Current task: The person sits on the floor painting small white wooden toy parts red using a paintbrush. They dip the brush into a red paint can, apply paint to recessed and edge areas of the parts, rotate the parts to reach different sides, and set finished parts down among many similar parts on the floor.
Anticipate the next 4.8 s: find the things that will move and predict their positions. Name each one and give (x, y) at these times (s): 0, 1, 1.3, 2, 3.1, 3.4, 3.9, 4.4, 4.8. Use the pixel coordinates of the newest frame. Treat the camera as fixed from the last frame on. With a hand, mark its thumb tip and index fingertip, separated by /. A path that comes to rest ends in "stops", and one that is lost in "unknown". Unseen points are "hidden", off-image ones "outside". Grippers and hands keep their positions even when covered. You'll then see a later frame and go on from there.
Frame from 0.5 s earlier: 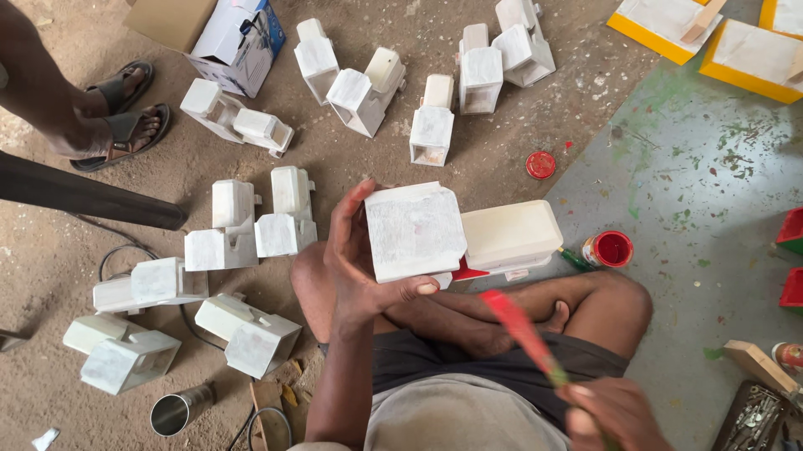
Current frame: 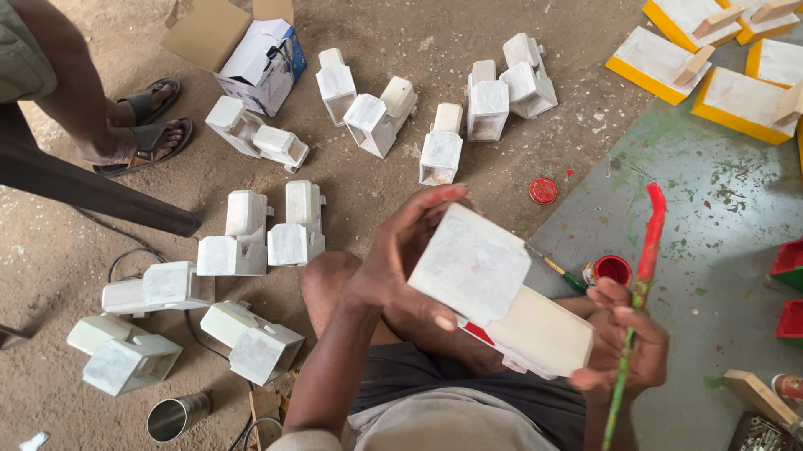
white wooden toy truck with red interior: (496, 294) (491, 276) (504, 272) (501, 275) (428, 268) (406, 273) (398, 268) stops
green-handled paintbrush with red tip: (636, 307) (599, 299) (609, 302) (599, 304) (715, 350) (719, 342) (671, 298) (664, 300) (690, 313)
left hand: (446, 322)/(454, 188) (458, 266)/(473, 145) (418, 240)/(460, 135) (383, 221)/(429, 220) (377, 218)/(414, 192) (387, 213)/(411, 189) (392, 208)/(404, 189) (390, 200)/(409, 193) (391, 206)/(404, 191)
right hand: (582, 377)/(624, 309) (528, 330)/(581, 295) (552, 321)/(592, 287) (547, 308)/(583, 279) (727, 351)/(717, 330) (707, 317)/(700, 310) (652, 279)/(652, 277) (647, 281)/(650, 279) (670, 292)/(674, 292)

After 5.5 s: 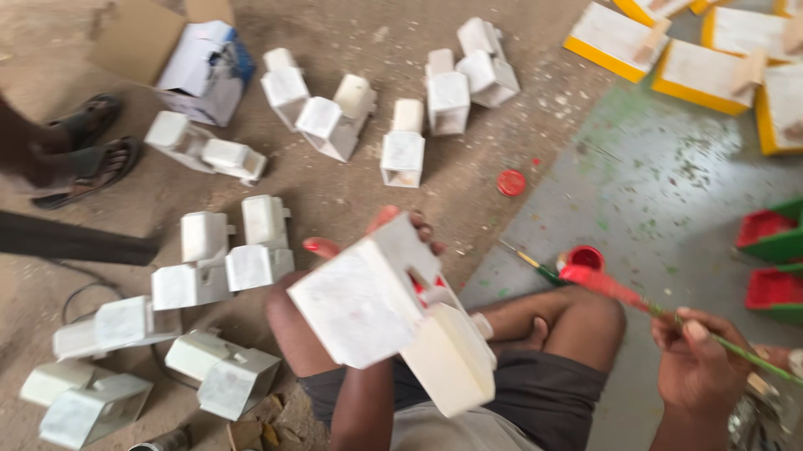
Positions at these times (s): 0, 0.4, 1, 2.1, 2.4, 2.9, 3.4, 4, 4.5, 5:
white wooden toy truck with red interior: (395, 313) (395, 343) (402, 357) (410, 357) (407, 356) (410, 356) (405, 359) (404, 362) (405, 362) (428, 300)
green-handled paintbrush with red tip: (678, 318) (624, 341) (603, 363) (595, 359) (596, 361) (605, 364) (627, 381) (620, 388) (639, 381) (643, 232)
left hand: (320, 244)/(371, 211) (305, 263)/(404, 233) (309, 274)/(413, 253) (317, 271)/(425, 249) (315, 272)/(420, 253) (316, 272)/(425, 250) (314, 276)/(425, 253) (317, 276)/(428, 257) (318, 275)/(427, 258) (345, 252)/(432, 230)
right hand: (696, 331)/(685, 325) (642, 351)/(625, 336) (613, 371)/(604, 352) (597, 363)/(595, 345) (598, 370)/(596, 350) (615, 374)/(616, 359) (632, 384)/(629, 365) (637, 394)/(638, 377) (659, 398)/(658, 374) (619, 280)/(626, 240)

